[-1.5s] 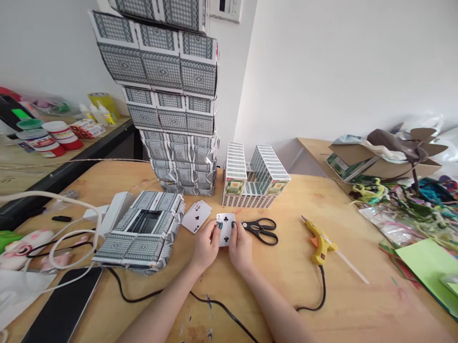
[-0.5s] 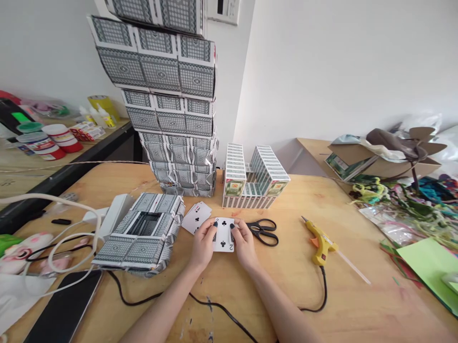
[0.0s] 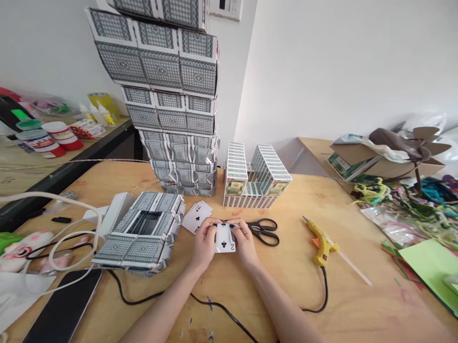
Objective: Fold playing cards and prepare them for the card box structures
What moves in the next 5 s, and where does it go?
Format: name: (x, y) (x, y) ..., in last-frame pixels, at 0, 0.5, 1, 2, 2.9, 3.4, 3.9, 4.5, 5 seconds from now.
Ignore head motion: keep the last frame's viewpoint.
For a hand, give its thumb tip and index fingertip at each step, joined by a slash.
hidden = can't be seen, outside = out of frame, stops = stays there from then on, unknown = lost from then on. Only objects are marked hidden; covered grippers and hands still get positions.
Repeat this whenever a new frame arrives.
two of clubs card for folding: (225, 237) (225, 241) (223, 239) (222, 240) (222, 228) (221, 225) (221, 225) (221, 232) (221, 234)
left hand: (215, 229)/(220, 226) (215, 231)/(220, 232) (219, 228)/(218, 227) (220, 228)/(216, 237) (220, 226)/(214, 215) (213, 223)/(214, 211) (216, 223)/(216, 221) (213, 228)/(216, 229) (213, 227)/(216, 226)
right hand: (232, 228)/(229, 227) (232, 224)/(232, 234) (228, 228)/(227, 234) (229, 235)/(231, 238) (232, 221)/(233, 228) (229, 225)/(229, 226) stops

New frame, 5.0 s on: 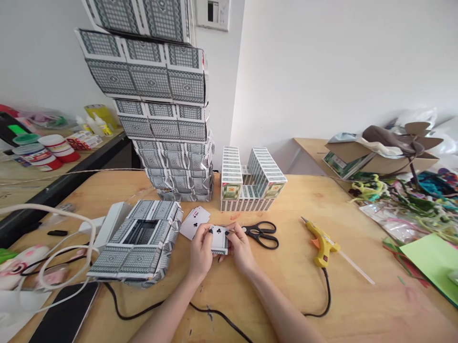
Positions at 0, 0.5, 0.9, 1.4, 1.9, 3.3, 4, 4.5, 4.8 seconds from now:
left hand: (211, 233)/(214, 232) (210, 235)/(212, 236) (216, 231)/(216, 232) (217, 232)/(219, 231) (216, 231)/(220, 234) (212, 228)/(217, 232) (214, 233)/(221, 221) (211, 231)/(217, 223) (213, 235)/(226, 230)
right hand: (225, 233)/(226, 233) (223, 236)/(225, 239) (227, 238)/(227, 239) (226, 234)/(229, 238) (224, 235)/(229, 243) (220, 245)/(211, 241) (223, 235)/(219, 231) (223, 240)/(217, 237) (226, 243)/(223, 235)

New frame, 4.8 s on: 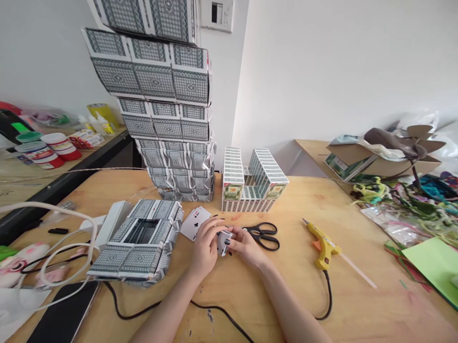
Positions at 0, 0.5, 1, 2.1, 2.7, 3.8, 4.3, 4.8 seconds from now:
two of clubs card for folding: (224, 242) (225, 244) (228, 232) (228, 234) (228, 235) (227, 237) (233, 236) (226, 232)
folded gray-backed playing card: hidden hidden (206, 218) (221, 233) (222, 234) (222, 237) (229, 238) (225, 234)
left hand: (214, 235)/(227, 230) (218, 233)/(226, 230) (200, 226)/(198, 221) (221, 244)/(222, 245) (221, 243)/(222, 245) (224, 247)/(226, 243) (227, 251)/(232, 237) (223, 238)/(223, 240)
right hand: (227, 243)/(223, 236) (227, 244)/(221, 234) (233, 230)/(225, 230) (229, 231)/(225, 224) (228, 233)/(227, 228) (227, 239)/(226, 233) (226, 240)/(224, 230) (221, 246)/(227, 222)

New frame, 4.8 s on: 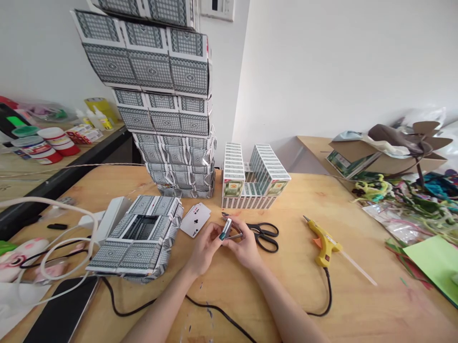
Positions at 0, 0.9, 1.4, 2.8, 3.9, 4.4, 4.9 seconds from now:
left hand: (223, 235)/(222, 236) (222, 240)/(221, 218) (221, 238)/(223, 218) (219, 237)/(222, 218) (227, 244)/(230, 222) (161, 234)/(155, 219) (147, 224)/(142, 222)
right hand: (221, 243)/(227, 219) (235, 222)/(225, 221) (231, 225)/(225, 220) (230, 228)/(226, 224) (234, 224)/(232, 230) stops

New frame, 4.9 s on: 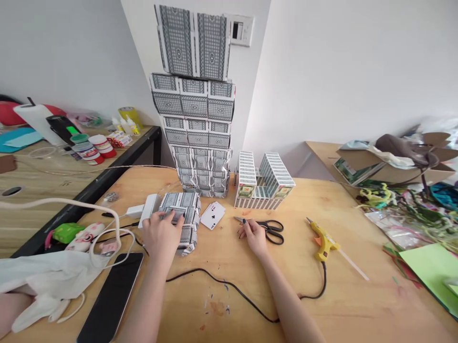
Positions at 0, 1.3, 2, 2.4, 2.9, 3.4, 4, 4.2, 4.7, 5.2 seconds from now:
flat two of clubs card: (213, 215) (225, 217) (234, 221) (235, 221) (248, 211) (246, 213) (242, 218) (242, 218) (237, 222) (236, 222)
red diamond face card: hidden hidden hidden hidden (221, 215) (223, 215) (230, 215) (233, 216) (235, 224) (236, 223)
left hand: (180, 216)/(174, 214) (221, 225)/(224, 210) (230, 230)/(231, 215) (230, 230)/(231, 215) (218, 224)/(217, 212) (223, 222)/(220, 211) (230, 222)/(226, 210) (235, 226)/(233, 216) (230, 220)/(229, 221) (228, 222)/(228, 220)
right hand: (245, 222)/(241, 226) (242, 223)/(241, 224) (244, 221)/(243, 224) (246, 220)/(246, 223) (257, 215)/(254, 221) (255, 215)/(254, 218) (248, 221)/(245, 221) (245, 223)/(243, 222) (241, 225)/(236, 223) (243, 221)/(241, 227)

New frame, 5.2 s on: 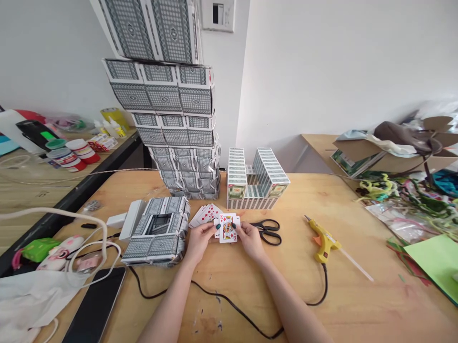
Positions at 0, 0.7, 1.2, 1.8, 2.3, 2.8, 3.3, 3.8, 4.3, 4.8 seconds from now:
left hand: (219, 227)/(220, 225) (219, 228)/(219, 226) (219, 229)/(219, 226) (221, 232)/(224, 227) (222, 230)/(222, 227) (220, 229)/(218, 234) (218, 228)/(219, 233) (219, 225)/(219, 239) (225, 230)/(223, 239) (222, 231)/(225, 229)

